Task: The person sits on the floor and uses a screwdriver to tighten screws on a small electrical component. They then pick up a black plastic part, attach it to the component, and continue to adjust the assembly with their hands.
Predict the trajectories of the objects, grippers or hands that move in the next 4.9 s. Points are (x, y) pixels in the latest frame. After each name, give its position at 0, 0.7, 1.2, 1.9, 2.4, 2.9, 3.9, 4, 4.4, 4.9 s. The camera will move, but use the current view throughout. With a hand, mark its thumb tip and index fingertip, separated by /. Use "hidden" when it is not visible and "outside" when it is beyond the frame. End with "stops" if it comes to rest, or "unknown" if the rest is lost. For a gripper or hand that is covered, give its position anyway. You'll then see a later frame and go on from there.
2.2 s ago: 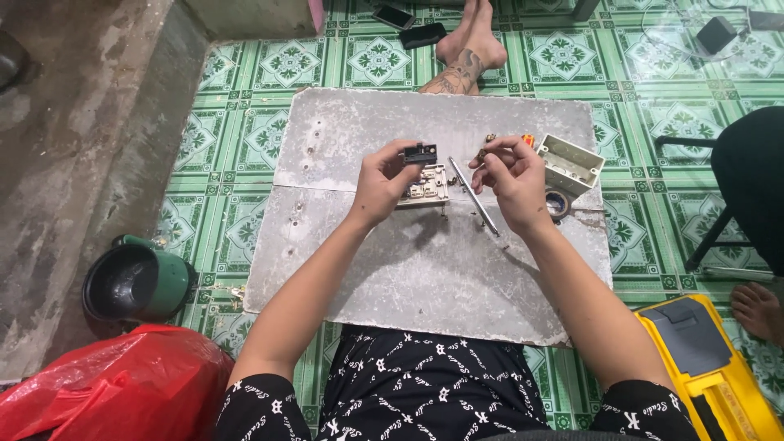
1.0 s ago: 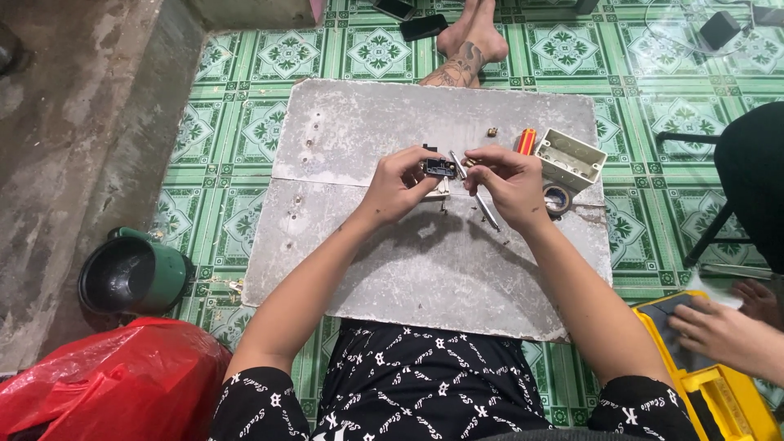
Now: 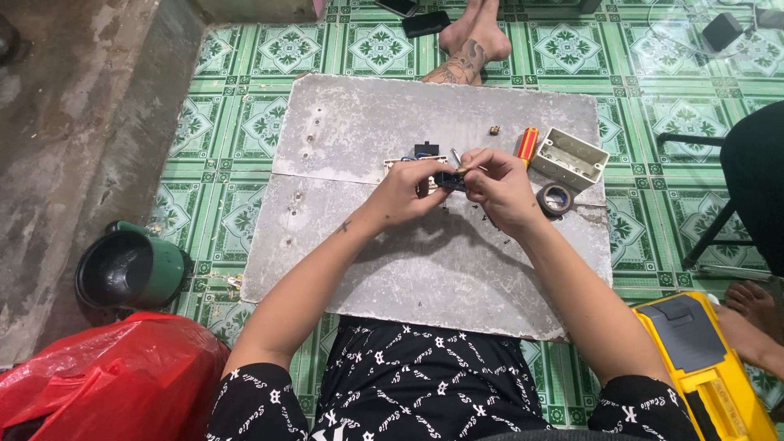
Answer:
black plastic switch part: (448, 180) (442, 184) (442, 183) (440, 181) (441, 175) (444, 176) (449, 177) (448, 179) (446, 188) (458, 166)
left hand: (450, 190)/(460, 171) (448, 193)/(455, 181) (446, 195)/(455, 178) (442, 192)/(453, 175) (452, 189)/(457, 167) (447, 188)/(458, 166) (443, 174)/(454, 168) (442, 174)/(453, 171) (441, 182)/(457, 163) (420, 167)/(424, 148)
right hand: (461, 171)/(466, 169) (449, 182)/(454, 174) (448, 182)/(454, 174) (449, 181)/(450, 170) (451, 176)/(452, 166) (451, 177)/(451, 168) (448, 193)/(444, 166) (448, 197)/(443, 166) (444, 207)/(439, 166) (456, 188)/(471, 148)

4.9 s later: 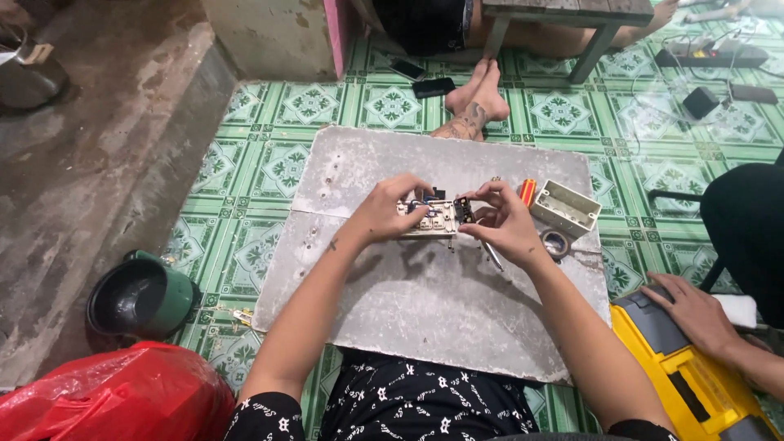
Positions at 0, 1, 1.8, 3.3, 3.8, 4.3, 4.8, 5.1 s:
white switch plate with blue wires: (425, 217) (430, 216) (437, 203) (451, 221) (449, 220) (446, 217) (435, 202) (424, 189)
left hand: (429, 210)/(433, 193) (419, 237)/(417, 207) (431, 215)/(432, 185) (454, 221)/(453, 203) (448, 212)/(447, 202) (451, 225)/(448, 196) (441, 213)/(435, 186) (424, 193)/(416, 174)
right hand: (462, 230)/(475, 195) (458, 230)/(461, 196) (466, 221)/(471, 184) (454, 240)/(464, 202) (452, 234)/(465, 204) (449, 234)/(463, 204) (470, 212)/(470, 204) (475, 234)/(472, 229)

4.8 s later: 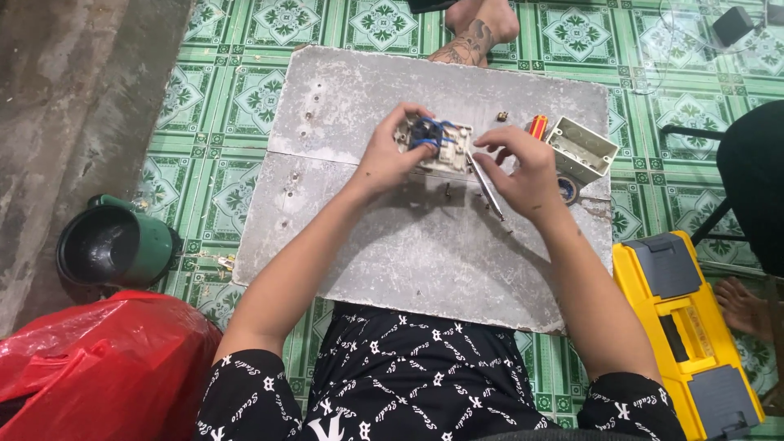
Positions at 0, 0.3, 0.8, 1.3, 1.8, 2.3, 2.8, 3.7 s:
white switch plate with blue wires: (435, 143) (422, 126) (418, 121) (416, 120) (419, 131) (432, 171) (439, 183) (436, 186)
small metal screw: (447, 190) (447, 190) (447, 190) (450, 179) (454, 169) (468, 158) stops
left hand: (441, 155)/(435, 123) (422, 131)/(413, 108) (415, 121)/(406, 103) (413, 118)/(403, 101) (420, 134)/(413, 114) (436, 172)/(440, 147) (436, 186)/(447, 162) (426, 203)/(439, 167)
right hand: (474, 154)/(475, 145) (478, 180)/(474, 174) (483, 197)/(483, 192) (440, 226)/(437, 223) (459, 187)/(458, 182) (483, 158)/(483, 150) (470, 178)/(464, 171) (458, 201)/(453, 196)

